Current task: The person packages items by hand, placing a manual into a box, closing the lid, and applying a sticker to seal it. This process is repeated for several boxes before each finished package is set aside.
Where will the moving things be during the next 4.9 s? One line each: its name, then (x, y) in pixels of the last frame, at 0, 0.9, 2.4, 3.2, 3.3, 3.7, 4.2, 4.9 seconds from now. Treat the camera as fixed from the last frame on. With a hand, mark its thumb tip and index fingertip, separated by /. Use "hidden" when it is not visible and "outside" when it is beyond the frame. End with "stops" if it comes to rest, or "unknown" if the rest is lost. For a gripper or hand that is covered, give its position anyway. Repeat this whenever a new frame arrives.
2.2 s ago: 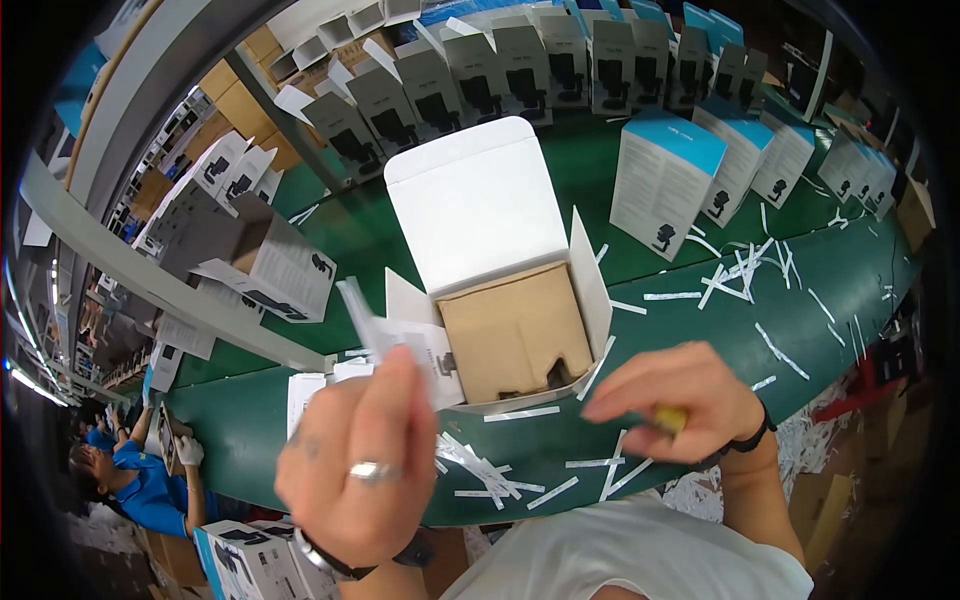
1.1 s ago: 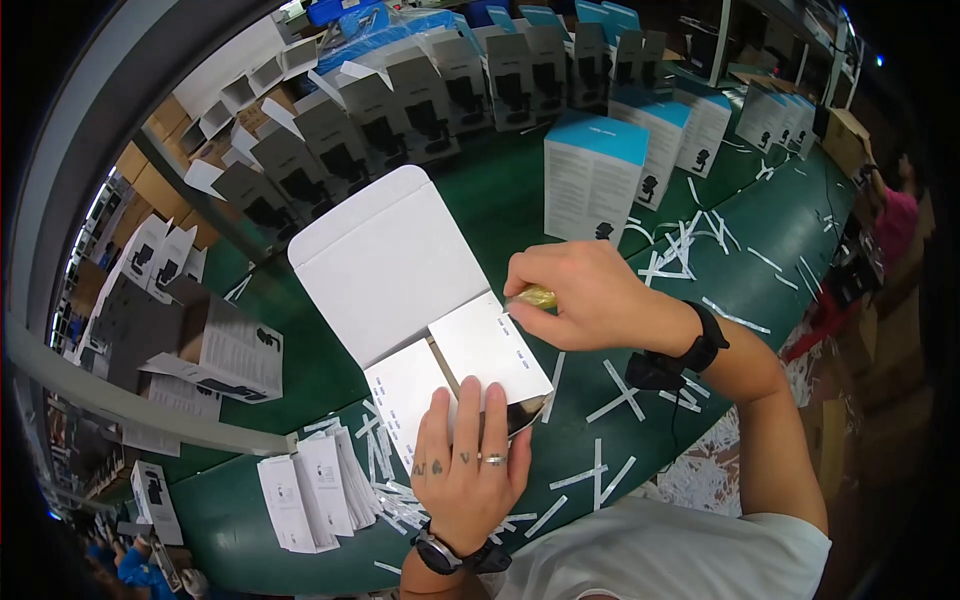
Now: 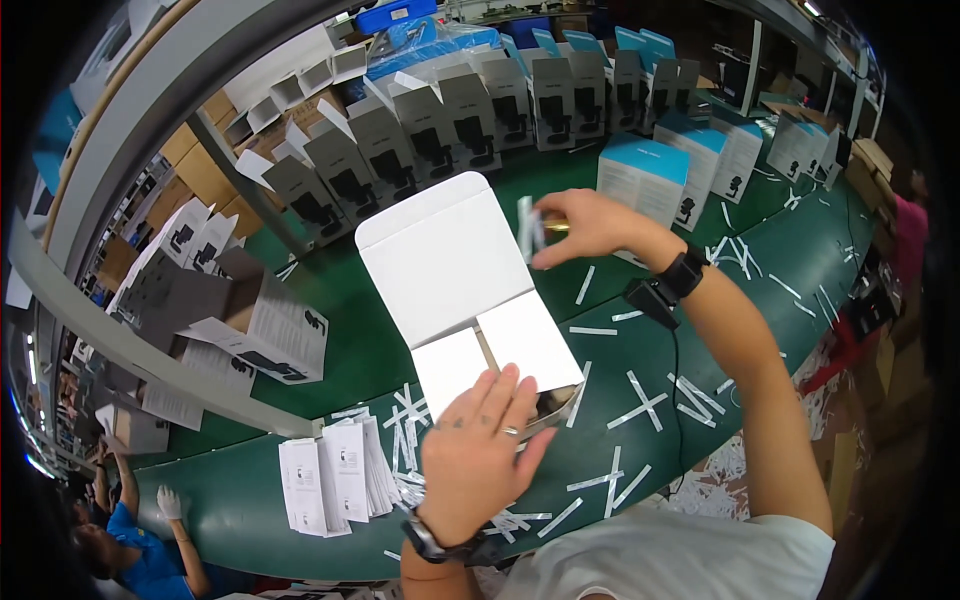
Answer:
white product box with blue lid: (495, 360) (469, 401) (486, 370) (486, 368) (487, 369) (487, 338) (552, 213) (607, 197)
white product box with blue lid: (267, 324) (267, 324) (267, 324) (267, 324) (267, 324) (267, 324) (312, 297) (517, 354)
small yellow hand tool: (555, 225) (516, 399) (595, 394) (594, 385) (598, 376) (609, 274) (611, 202) hidden
left hand: (536, 424)/(528, 379) (532, 437)/(518, 410) (500, 450)/(469, 441) (481, 433)/(462, 420) (470, 430)/(455, 398) (413, 362)/(427, 341) (331, 289)/(326, 278) (469, 462)/(465, 450)
right hand: (552, 249)/(542, 212) (519, 435)/(514, 399) (549, 432)/(542, 381) (544, 409)/(544, 379) (554, 414)/(544, 378) (548, 357)/(537, 296) (586, 191)/(601, 166) (626, 213)/(637, 187)

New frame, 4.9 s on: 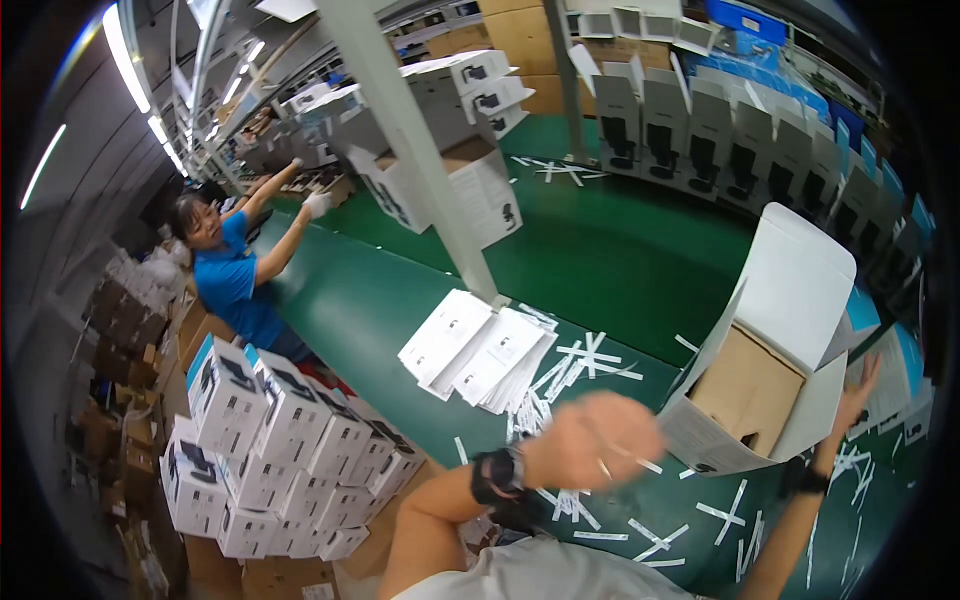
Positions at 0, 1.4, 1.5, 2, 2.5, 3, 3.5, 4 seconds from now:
white product box with blue lid: (742, 390) (744, 398) (744, 399) (736, 405) (754, 411) (747, 412) (743, 405) (733, 397)
white folded manual: hidden (457, 283) (462, 291) (709, 362) hidden hidden hidden hidden
small yellow hand tool: hidden hidden hidden hidden (783, 489) (805, 433) (798, 418) (701, 368)
left hand: (632, 436)/(644, 425) (457, 298)/(451, 294) (458, 294)/(454, 286) (679, 375)/(708, 323) (679, 430)/(709, 369) (720, 484)/(749, 433) (731, 485)/(746, 430) (719, 489)/(743, 444)
right hand: (845, 363)/(864, 351) (726, 468)/(806, 381) (723, 468)/(803, 380) (717, 479)/(793, 380) (746, 491)/(787, 435) (787, 425)/(799, 423) (772, 411)/(791, 406) (675, 372)/(700, 363)

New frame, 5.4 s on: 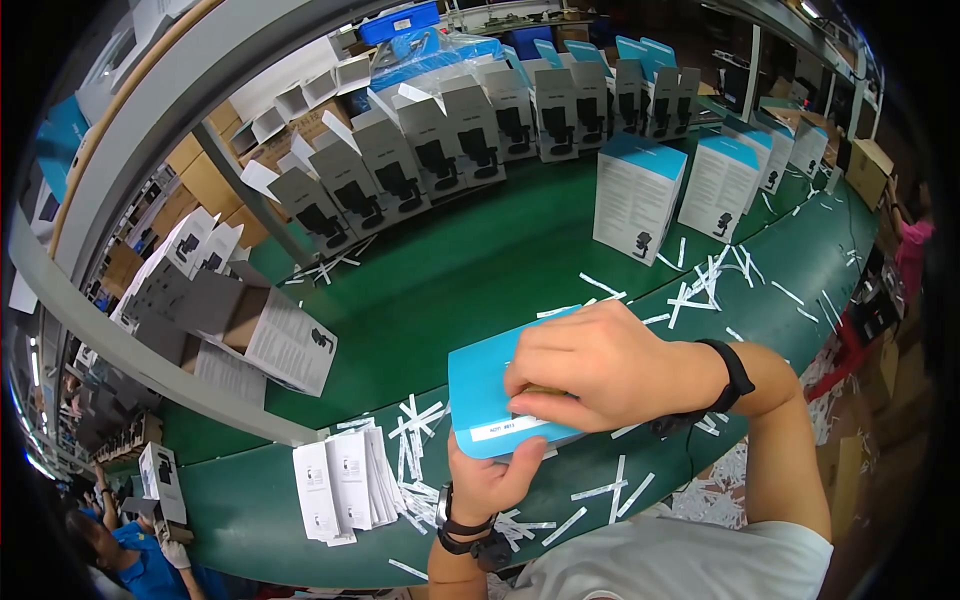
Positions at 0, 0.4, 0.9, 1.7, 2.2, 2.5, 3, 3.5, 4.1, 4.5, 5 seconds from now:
white product box with blue lid: (518, 387) (531, 380) (565, 371) (565, 362) (585, 358) (562, 345) (605, 218) (633, 203) stops
white product box with blue lid: (281, 339) (281, 339) (281, 339) (281, 339) (281, 339) (281, 339) (303, 324) (543, 356) stops
white folded manual: hidden hidden hidden hidden hidden hidden hidden hidden (347, 466) (341, 472) (398, 371)
small yellow hand tool: (540, 391) (546, 410) (675, 363) (633, 430) (607, 366) (625, 290) (636, 209) (635, 265) (625, 363) (615, 364) (622, 375)
left hand: (539, 439)/(528, 412) (538, 442)/(526, 419) (528, 440)/(466, 404) (535, 453)/(518, 452) (526, 439)/(484, 373) (516, 421)/(485, 382) (297, 322)/(286, 310) (551, 452)/(551, 439) (359, 473)/(351, 478) (348, 478)/(342, 484) (396, 415)/(331, 432)
right hand: (523, 406)/(531, 390) (528, 439)/(529, 412) (635, 418)/(628, 338) (586, 433)/(593, 414) (576, 422)/(560, 339) (579, 406)/(563, 343) (613, 208)/(631, 177) (618, 401)/(592, 318) (598, 410)/(586, 289) (593, 413)/(575, 292) unknown

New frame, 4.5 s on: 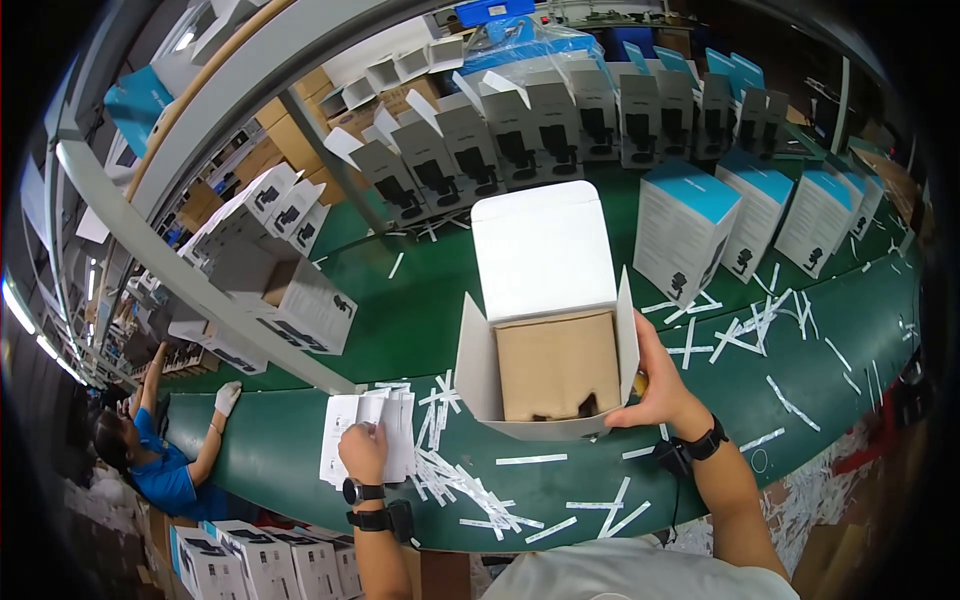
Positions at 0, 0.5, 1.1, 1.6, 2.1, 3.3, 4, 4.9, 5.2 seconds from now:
white folded manual: (375, 423) (412, 347) hidden hidden hidden hidden hidden hidden hidden
small yellow hand tool: (641, 382) (639, 396) (637, 417) (653, 319) (519, 344) (549, 364) (688, 362) (650, 401) (647, 403)
left hand: (380, 429)/(373, 433) (410, 381)/(343, 381) (575, 433)/(555, 363) (587, 417)/(582, 373) (606, 427)/(592, 384) (540, 414)/(537, 388) (531, 410)/(495, 373) (548, 431)/(521, 416) (537, 431)/(522, 419)

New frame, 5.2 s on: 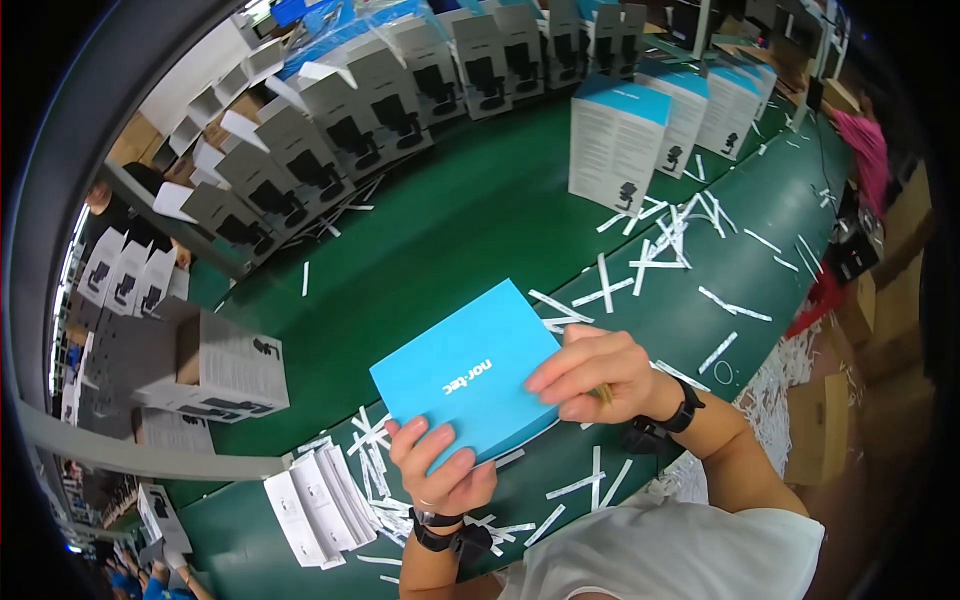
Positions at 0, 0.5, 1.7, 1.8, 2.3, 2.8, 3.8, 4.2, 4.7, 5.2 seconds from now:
white product box with blue lid: (470, 378) (469, 375) (490, 217) (498, 212) (507, 210) stops
white product box with blue lid: (228, 367) (228, 367) (228, 367) (228, 367) (228, 367) (228, 367) (286, 356) (487, 397) (484, 439) (518, 445)
white folded manual: hidden hidden (290, 507) (291, 506) (287, 509) (89, 327) hidden hidden hidden hidden
small yellow hand tool: (603, 393) (588, 396) (583, 141) (580, 148) (647, 266) (630, 291) (640, 287) (631, 318) (597, 410) (603, 344)
left hand: (485, 460)/(463, 459) (476, 437)/(442, 451) (306, 506)/(283, 507) (315, 505)/(296, 508) (288, 510)/(283, 516) (113, 327)/(78, 312) (295, 380)/(226, 386) (482, 471)/(410, 403) (529, 470)/(504, 437) (571, 465)/(528, 435)
right hand: (551, 419)/(544, 404) (537, 415)/(543, 399) (546, 145)/(567, 111) (550, 146)/(574, 110) (624, 261)/(624, 257) (608, 292)/(612, 293) (617, 290)/(619, 287) (586, 416)/(578, 265) (594, 456)/(538, 391) (571, 359)/(587, 343)

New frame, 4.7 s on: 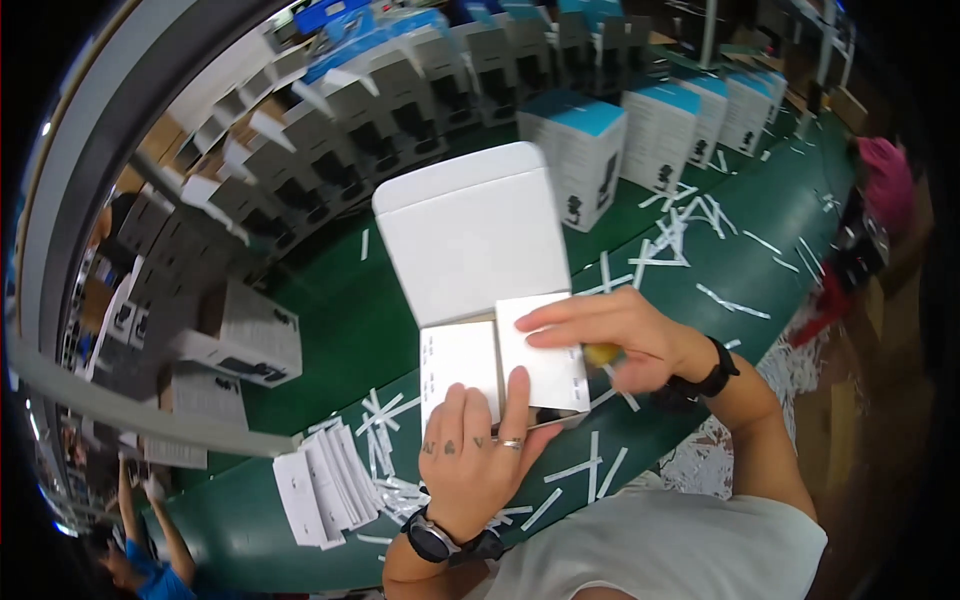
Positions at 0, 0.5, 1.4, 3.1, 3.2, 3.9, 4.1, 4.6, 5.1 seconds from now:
white product box with blue lid: (499, 364) (512, 378) (525, 367) (515, 365) (516, 365) (494, 386) (518, 373) (514, 312) (531, 176)
white product box with blue lid: (250, 333) (250, 333) (250, 333) (250, 333) (250, 333) (250, 333) (250, 333) (250, 333) (290, 315)
small yellow hand tool: (602, 354) (607, 302) (561, 236) hidden hidden hidden (630, 386) hidden hidden
left hand: (539, 426)/(517, 385) (579, 420)/(539, 385) (581, 412)/(552, 373) (507, 437)/(433, 424) (501, 440)/(410, 438) (524, 452)/(504, 455) (542, 437)/(500, 435) (447, 367)/(401, 299) (281, 308)/(210, 333)
right hand: (599, 396)/(548, 339) (578, 314)/(592, 301) (508, 269)/(522, 241) (659, 199)/(663, 169) (660, 210)/(664, 178) (580, 412)/(588, 400) (573, 409)/(595, 384) (551, 339)/(527, 259) (521, 173)/(548, 136)

